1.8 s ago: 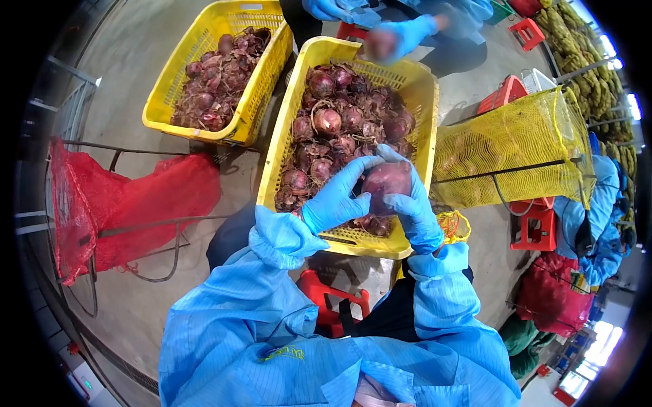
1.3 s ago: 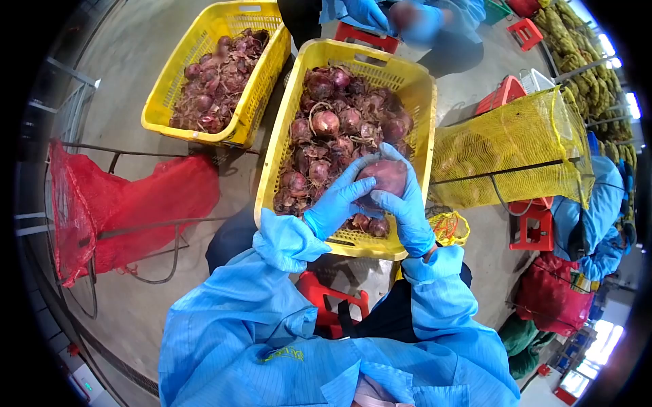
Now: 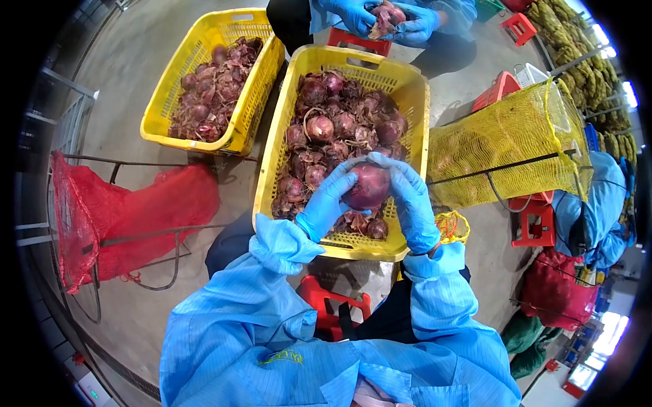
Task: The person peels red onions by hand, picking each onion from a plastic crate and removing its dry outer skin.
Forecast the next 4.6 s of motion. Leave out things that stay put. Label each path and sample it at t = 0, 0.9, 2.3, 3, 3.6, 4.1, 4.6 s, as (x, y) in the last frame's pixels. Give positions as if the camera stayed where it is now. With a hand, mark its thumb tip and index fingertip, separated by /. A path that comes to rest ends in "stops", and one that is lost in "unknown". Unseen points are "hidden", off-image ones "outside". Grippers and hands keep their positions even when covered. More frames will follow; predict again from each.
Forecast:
large dark red onion: (367, 185) (374, 188) (365, 276) (362, 283) (379, 291) (379, 291) (373, 289)
left hand: (353, 175)/(363, 162) (375, 212)/(375, 164) (369, 300)/(363, 263) (364, 306)/(370, 281) (381, 329)/(393, 300) (386, 329)/(392, 299) (369, 318)/(383, 298)
right hand: (395, 174)/(379, 162) (372, 200)/(374, 168) (384, 298)/(374, 257) (375, 326)/(375, 274) (409, 343)/(395, 283) (406, 348)/(393, 284) (390, 345)/(386, 288)

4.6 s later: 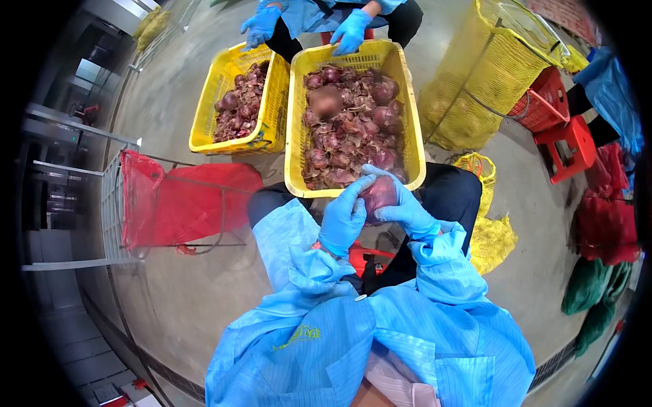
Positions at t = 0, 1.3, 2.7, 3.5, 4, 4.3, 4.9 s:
large dark red onion: (378, 197) (388, 197) (212, 122) stops
pinkish red onion: (385, 115) (385, 115) (385, 115) (360, 110) (348, 121) (361, 106) (349, 123)
left hand: (362, 201)/(368, 179) (357, 197)/(356, 192) (274, 118)/(277, 113) (332, 116)/(319, 101) (333, 111)/(341, 106) (354, 123)/(338, 96) (355, 129)/(354, 122)
right hand: (380, 217)/(369, 170) (377, 216)/(368, 172) (363, 148)/(362, 142) (351, 121)/(355, 95) (332, 131)/(337, 105) (365, 96)/(355, 98) (331, 123)/(344, 95)

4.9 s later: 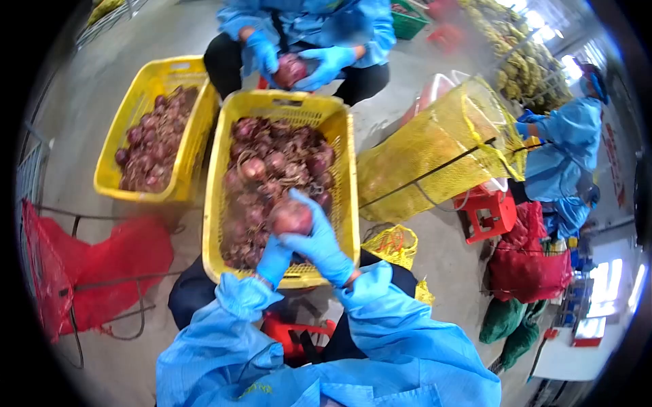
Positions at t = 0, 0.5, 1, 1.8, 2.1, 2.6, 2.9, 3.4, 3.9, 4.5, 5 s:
pinkish red onion: (291, 219) (497, 151) hidden hidden hidden hidden hidden hidden hidden hidden hidden
red onion with loose skin: (320, 161) (320, 161) (320, 161) (323, 192) (315, 227) (300, 225) (300, 228) (299, 230) (305, 221) (311, 210) (306, 222)
left hand: (297, 227)/(294, 213) (303, 278)/(299, 273) (277, 254)/(274, 245) (293, 233)/(285, 204) (294, 239)/(307, 211) (295, 236)/(293, 204) (297, 239)/(295, 207) (295, 237)/(293, 207) (293, 220)/(294, 212) (279, 212)/(286, 193) (284, 212)/(288, 209)
right hand: (282, 238)/(296, 194) (499, 154)/(492, 136) (399, 151)/(391, 138) (311, 211)/(318, 172) (300, 256)/(311, 210) (293, 240)/(289, 202) (295, 242)/(290, 206) (291, 243)/(285, 208) (330, 201)/(313, 197) (317, 214)/(304, 194) (285, 239)/(299, 194)

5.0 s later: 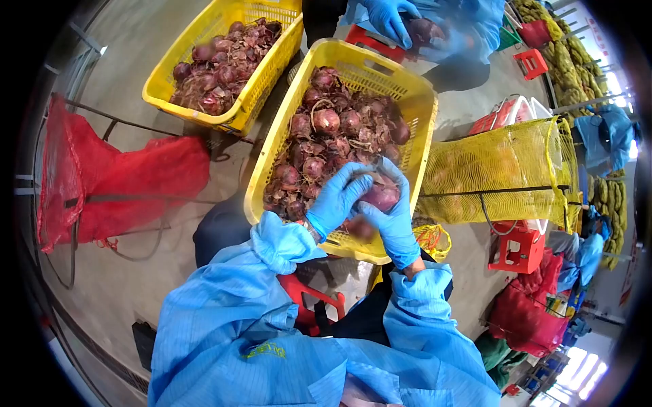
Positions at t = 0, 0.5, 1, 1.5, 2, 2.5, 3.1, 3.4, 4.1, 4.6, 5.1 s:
red onion with loose skin: (379, 194) (411, 184) (559, 204) hidden hidden hidden hidden hidden hidden hidden hidden
dark purple onion: hidden hidden hidden (386, 165) (386, 165) (364, 174) (367, 183) (366, 185) (362, 179) (360, 180) (363, 188)
left hand: (364, 177)/(368, 175) (370, 217)/(372, 188) (366, 202)/(366, 197) (346, 170)/(351, 155) (342, 155)/(352, 144) (352, 171)/(355, 152) (374, 199)/(369, 158) (370, 208)/(372, 159) (362, 187)/(369, 154) (355, 179)/(366, 156) (362, 179)/(368, 163)
right hand: (360, 206)/(388, 163) (438, 182)/(409, 161) (570, 216)/(563, 189) (494, 173)/(492, 155) (381, 166)/(380, 167) (370, 172)/(365, 162) (390, 169)/(382, 161) (406, 168)/(403, 153) (360, 203)/(380, 154) (355, 202)/(381, 155) (352, 203)/(371, 159)

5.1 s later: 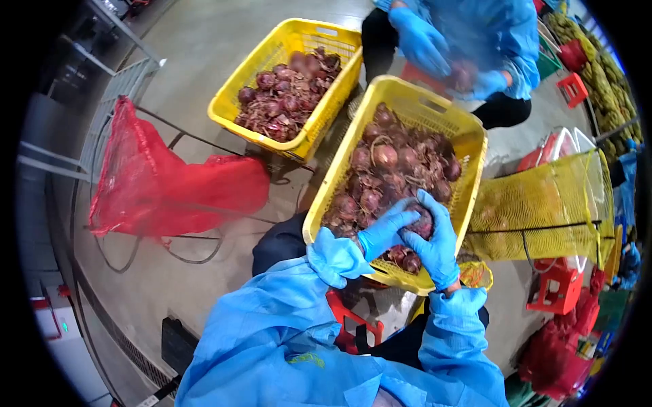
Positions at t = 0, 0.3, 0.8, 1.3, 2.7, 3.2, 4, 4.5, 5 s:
dark purple onion: (416, 222) (409, 227) (417, 220) (422, 215) (263, 90) hidden hidden hidden hidden
shiny copper-red onion: (384, 156) (384, 156) (384, 156) (384, 156) (384, 156) (376, 149) (414, 228) (419, 214) (415, 215)
left hand: (415, 214)/(422, 200) (407, 214)/(416, 201) (409, 219)/(421, 192) (413, 212)/(422, 193) (337, 142)/(351, 136) (350, 144)/(365, 137) (420, 225)/(418, 212) (400, 196)/(407, 198) (404, 199)/(413, 198)
right hand: (405, 235)/(425, 196) (397, 237)/(413, 201) (407, 238)/(426, 199) (412, 237)/(432, 193) (436, 204)/(436, 193) (376, 159)/(379, 137) (396, 247)/(431, 209) (401, 238)/(441, 190) (394, 233)/(436, 193)

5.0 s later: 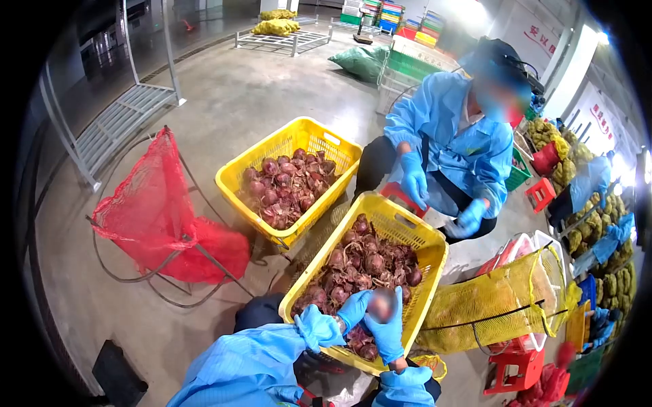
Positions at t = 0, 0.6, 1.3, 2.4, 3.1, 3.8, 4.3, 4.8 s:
shiny copper-red onion: (380, 306) (399, 295) (391, 299) (387, 303) (380, 307) (394, 305) (389, 297) (386, 301)
left hand: (373, 293)/(380, 293) (389, 299)/(391, 289) (387, 304)/(385, 290) (388, 301)/(389, 289) (388, 310)/(390, 302) (375, 316)/(389, 299) (387, 304)/(393, 292) (373, 289)/(383, 288)
right hand: (363, 316)/(400, 289) (398, 304)/(410, 284) (376, 314)/(411, 284) (389, 309)/(399, 284) (369, 322)/(393, 287) (375, 323)/(399, 289) (375, 313)/(397, 288) (365, 317)/(390, 291)

